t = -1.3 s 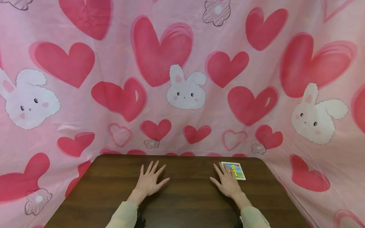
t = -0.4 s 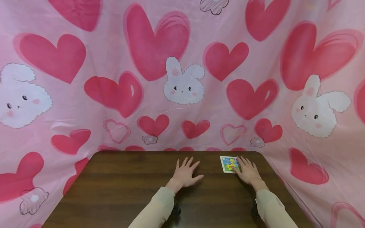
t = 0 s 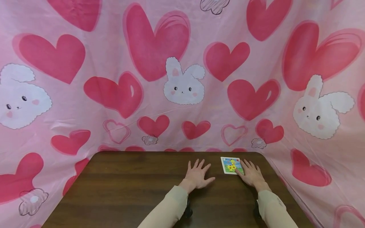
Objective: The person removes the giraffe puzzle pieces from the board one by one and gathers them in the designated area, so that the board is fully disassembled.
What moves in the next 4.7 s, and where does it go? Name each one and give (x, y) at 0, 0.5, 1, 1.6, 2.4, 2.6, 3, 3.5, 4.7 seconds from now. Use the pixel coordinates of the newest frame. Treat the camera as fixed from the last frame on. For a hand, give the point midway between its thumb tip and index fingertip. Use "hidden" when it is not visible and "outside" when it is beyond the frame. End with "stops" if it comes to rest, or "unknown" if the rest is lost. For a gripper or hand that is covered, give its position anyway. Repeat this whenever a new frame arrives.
white giraffe puzzle board: (233, 166) (230, 168) (223, 174) (215, 179) (191, 186) (184, 188) (177, 189) stops
blue and white corner puzzle piece: (226, 160) (224, 162) (217, 167) (209, 172) (184, 178) (178, 181) (170, 182) stops
giraffe head puzzle piece: (232, 161) (230, 163) (224, 169) (215, 173) (191, 179) (185, 181) (177, 183) (176, 182) hidden
blue puzzle piece with red spot: (237, 161) (235, 163) (229, 169) (221, 172) (197, 179) (191, 180) (183, 181) hidden hidden
blue and green puzzle piece: (227, 165) (225, 167) (218, 173) (210, 178) (184, 185) (178, 187) (170, 189) stops
left hand: (214, 173) (224, 184) (220, 194) (210, 199) (182, 211) (175, 215) (167, 216) (166, 191) (166, 191)
right hand: (240, 167) (236, 170) (229, 178) (222, 184) (199, 191) (192, 193) (185, 194) (175, 185) (168, 186)

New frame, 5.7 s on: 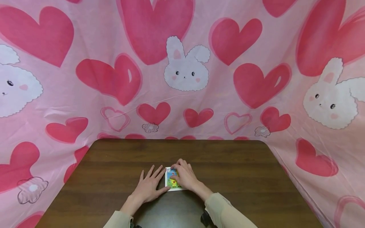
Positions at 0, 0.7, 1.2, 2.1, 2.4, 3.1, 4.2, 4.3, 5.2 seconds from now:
blue and white corner puzzle piece: (170, 171) (170, 171) (170, 171) (171, 172) (173, 171) (191, 162) (199, 159) stops
right hand: (170, 175) (170, 174) (169, 175) (170, 177) (170, 175) (191, 166) (200, 161) (200, 161) (188, 169)

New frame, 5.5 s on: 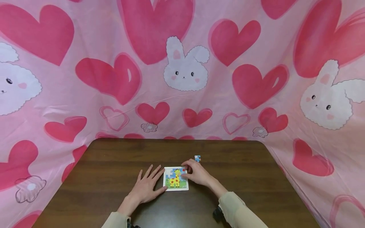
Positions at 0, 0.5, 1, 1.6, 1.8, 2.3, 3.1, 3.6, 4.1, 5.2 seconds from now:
right hand: (181, 174) (175, 176) (171, 177) (171, 176) (171, 176) (171, 173) (175, 172) (177, 173) stops

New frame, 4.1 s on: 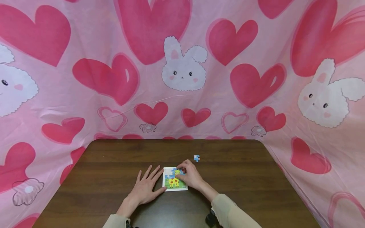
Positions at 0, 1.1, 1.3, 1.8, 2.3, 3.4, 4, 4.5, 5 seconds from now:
giraffe head puzzle piece: (177, 172) (178, 171) (178, 172) (188, 165) (209, 157) (215, 156) stops
right hand: (175, 174) (177, 174) (177, 175) (189, 166) (210, 159) (217, 158) (198, 166) (186, 174) (180, 177)

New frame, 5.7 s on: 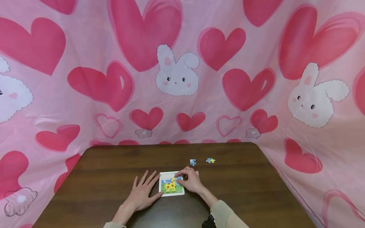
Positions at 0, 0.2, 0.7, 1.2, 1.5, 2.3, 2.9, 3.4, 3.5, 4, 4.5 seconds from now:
blue puzzle piece with red spot: (180, 178) (179, 178) (179, 175) (179, 175) (180, 174) (204, 159) (223, 158) (227, 159) stops
right hand: (175, 181) (175, 181) (177, 178) (176, 179) (177, 177) (205, 161) (223, 159) (228, 159) (228, 160) (222, 159) (191, 171)

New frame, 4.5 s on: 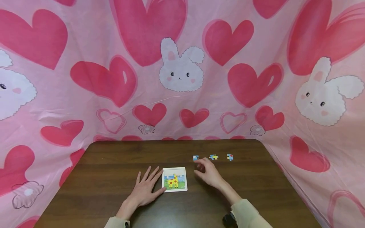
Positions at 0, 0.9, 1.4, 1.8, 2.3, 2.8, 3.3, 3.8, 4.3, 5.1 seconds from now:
blue and green puzzle piece: (168, 179) (168, 179) (168, 179) (169, 178) (168, 180) (168, 180) (171, 176) (184, 173) (196, 172) (197, 174)
right hand: (194, 168) (168, 184) (168, 182) (168, 182) (168, 183) (167, 183) (171, 178) (183, 176) (197, 176) (194, 176)

